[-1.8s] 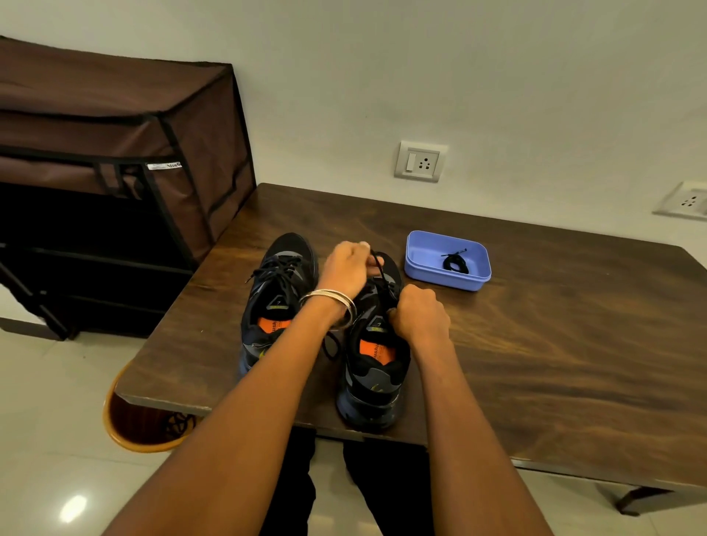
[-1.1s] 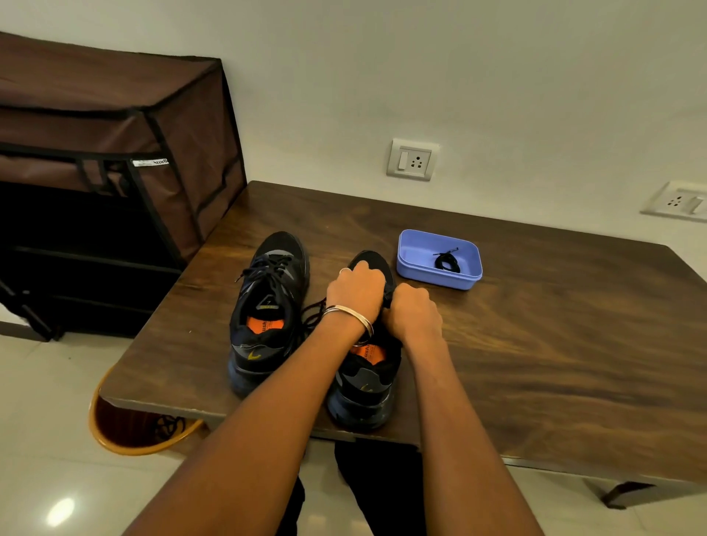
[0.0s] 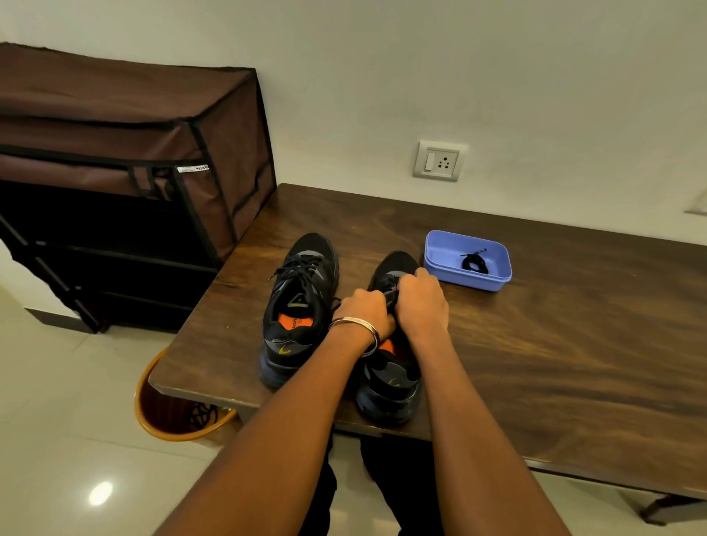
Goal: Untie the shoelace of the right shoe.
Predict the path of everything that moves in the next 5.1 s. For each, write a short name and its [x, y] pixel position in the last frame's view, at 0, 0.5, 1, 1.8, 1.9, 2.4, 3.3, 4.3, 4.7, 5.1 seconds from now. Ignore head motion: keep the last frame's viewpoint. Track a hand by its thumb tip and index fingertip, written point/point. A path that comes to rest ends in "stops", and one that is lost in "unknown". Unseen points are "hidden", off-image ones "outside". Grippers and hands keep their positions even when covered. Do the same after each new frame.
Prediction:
black shoelace: [391, 291] [393, 287] [396, 286] [414, 289] [423, 287] [400, 287] [424, 284] [409, 287] [418, 291] [418, 292]
left hand: [388, 313]/[373, 309] [384, 315]/[376, 314] [385, 314]/[378, 312] [388, 312]/[377, 312] [389, 312]/[378, 312] [387, 314]/[376, 313] [391, 317]/[381, 317] [395, 266]/[400, 266] [402, 284]/[400, 278] [411, 285]/[407, 276]
right hand: [409, 288]/[407, 286] [412, 285]/[420, 275] [423, 275]/[421, 281] [462, 271]/[447, 272] [471, 274]/[460, 273] [422, 276]/[412, 277] [467, 282]/[456, 272] [421, 293]/[429, 298] [421, 297]/[430, 309] [423, 310]/[428, 307]

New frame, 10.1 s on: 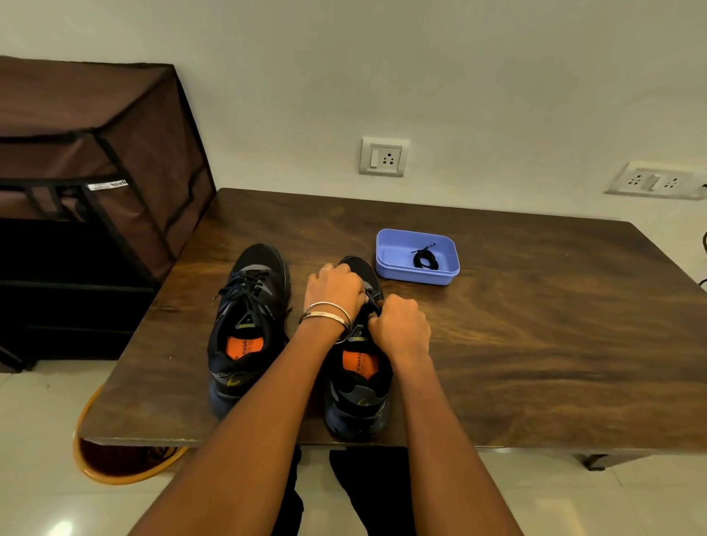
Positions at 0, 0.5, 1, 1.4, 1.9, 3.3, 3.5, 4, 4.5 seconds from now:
black shoelace: [370, 298] [372, 298] [334, 303] [361, 293] [350, 295] [357, 291] [347, 294] [382, 277] [345, 293]
left hand: [362, 286]/[358, 283] [364, 288]/[356, 278] [326, 277]/[315, 273] [368, 331]/[343, 294] [345, 308]/[334, 307] [348, 316]/[333, 311] stops
right hand: [378, 312]/[384, 314] [378, 312]/[385, 315] [366, 305]/[382, 303] [369, 294]/[355, 289] [365, 292]/[364, 290] [395, 275]/[399, 255] [361, 296]/[359, 287] [426, 256]/[424, 251] [356, 295]/[353, 284]

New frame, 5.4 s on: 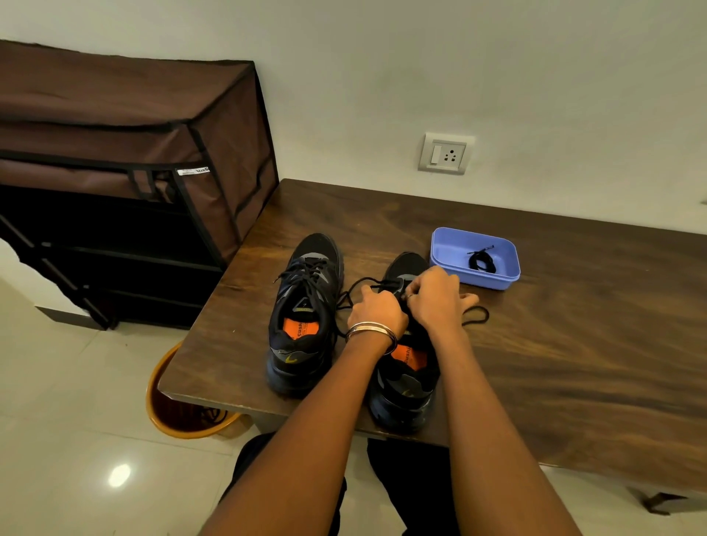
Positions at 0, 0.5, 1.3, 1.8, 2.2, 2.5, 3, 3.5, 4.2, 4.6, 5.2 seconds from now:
black shoelace: [400, 288] [454, 304] [404, 289] [437, 228] [440, 218] [416, 236] [419, 267] [443, 194] [389, 271] [414, 287] [386, 272]
left hand: [399, 311]/[385, 309] [400, 313]/[386, 309] [406, 314]/[389, 283] [411, 315]/[387, 284] [430, 271]/[431, 243] [424, 269]/[425, 269] [427, 246]/[431, 253] [436, 57]/[453, 65] [380, 261]/[363, 261] [412, 285]/[406, 280] [372, 261]/[365, 262]
right hand: [413, 291]/[408, 291] [488, 294]/[494, 289] [423, 272]/[418, 280] [472, 155]/[466, 152] [459, 167]/[455, 164] [460, 255]/[458, 249] [404, 309]/[419, 310] [404, 310]/[417, 309] [409, 299]/[426, 311] [420, 298]/[433, 308] [416, 299]/[432, 308]

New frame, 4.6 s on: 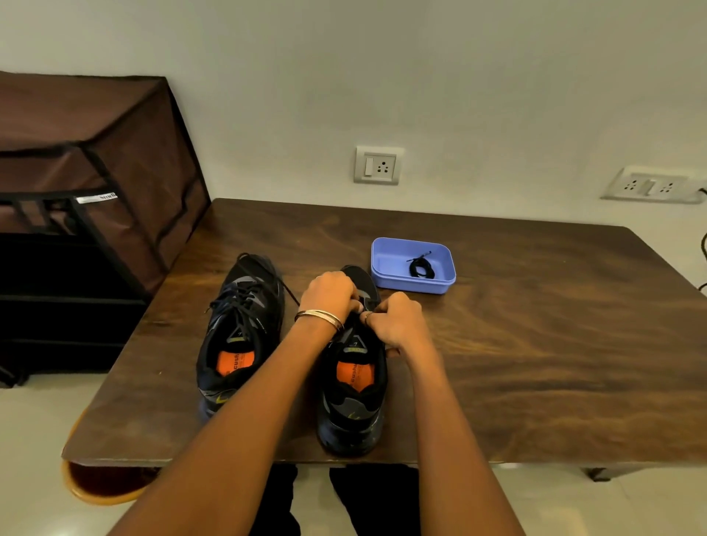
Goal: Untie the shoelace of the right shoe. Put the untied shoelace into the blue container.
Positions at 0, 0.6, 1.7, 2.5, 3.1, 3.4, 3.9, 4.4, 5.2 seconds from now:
black shoelace: [356, 301] [326, 288] [322, 290] [347, 292] [378, 276] [329, 256] [302, 256] [289, 244] [56, 265]
left hand: [354, 299]/[348, 294] [310, 279]/[303, 280] [303, 286]/[314, 290] [346, 305]/[330, 299] [361, 313]/[338, 309] [324, 275]/[308, 239] [300, 211]/[321, 217] [204, 189]/[209, 178] outside
right hand: [361, 312]/[376, 321] [358, 313]/[376, 320] [357, 315]/[374, 321] [367, 290]/[361, 290] [389, 280]/[386, 281] [352, 259]/[352, 255] [298, 269]/[304, 244] [338, 254]/[319, 272] [101, 259]/[57, 249]

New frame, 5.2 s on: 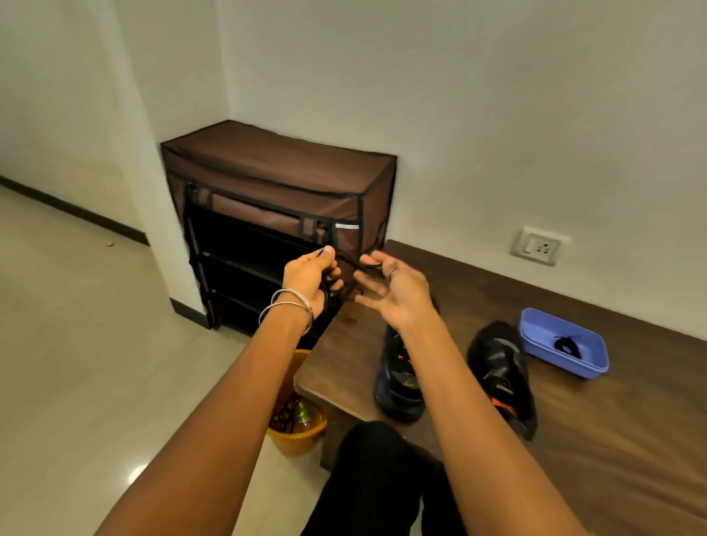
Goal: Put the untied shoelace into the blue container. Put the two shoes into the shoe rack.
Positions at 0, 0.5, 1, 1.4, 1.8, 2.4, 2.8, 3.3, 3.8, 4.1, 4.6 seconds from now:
black shoelace: [340, 263] [285, 332] [285, 414] [285, 414] hidden hidden hidden hidden hidden hidden hidden
coiled black shoelace: [567, 347] [567, 347] [567, 347] [567, 347] [567, 347] [560, 346] [558, 344] [564, 304] [526, 351] [542, 355] [582, 400]
left hand: [333, 250]/[335, 257] [277, 305]/[285, 312] [283, 350]/[287, 354] [274, 294]/[281, 291] [407, 274]/[419, 274] [530, 308]/[535, 309] [524, 305]/[531, 308] [548, 300]/[547, 296] [522, 325]/[528, 328] [515, 319]/[518, 322] [522, 311]/[527, 313]
right hand: [384, 268]/[369, 256] [290, 325]/[289, 322] [296, 336]/[294, 334] [324, 297]/[314, 293] [486, 301]/[474, 296] [564, 340]/[580, 342] [568, 341]/[576, 341] [594, 311]/[595, 310] [554, 361]/[554, 350] [574, 370]/[570, 356] [522, 323]/[523, 307]

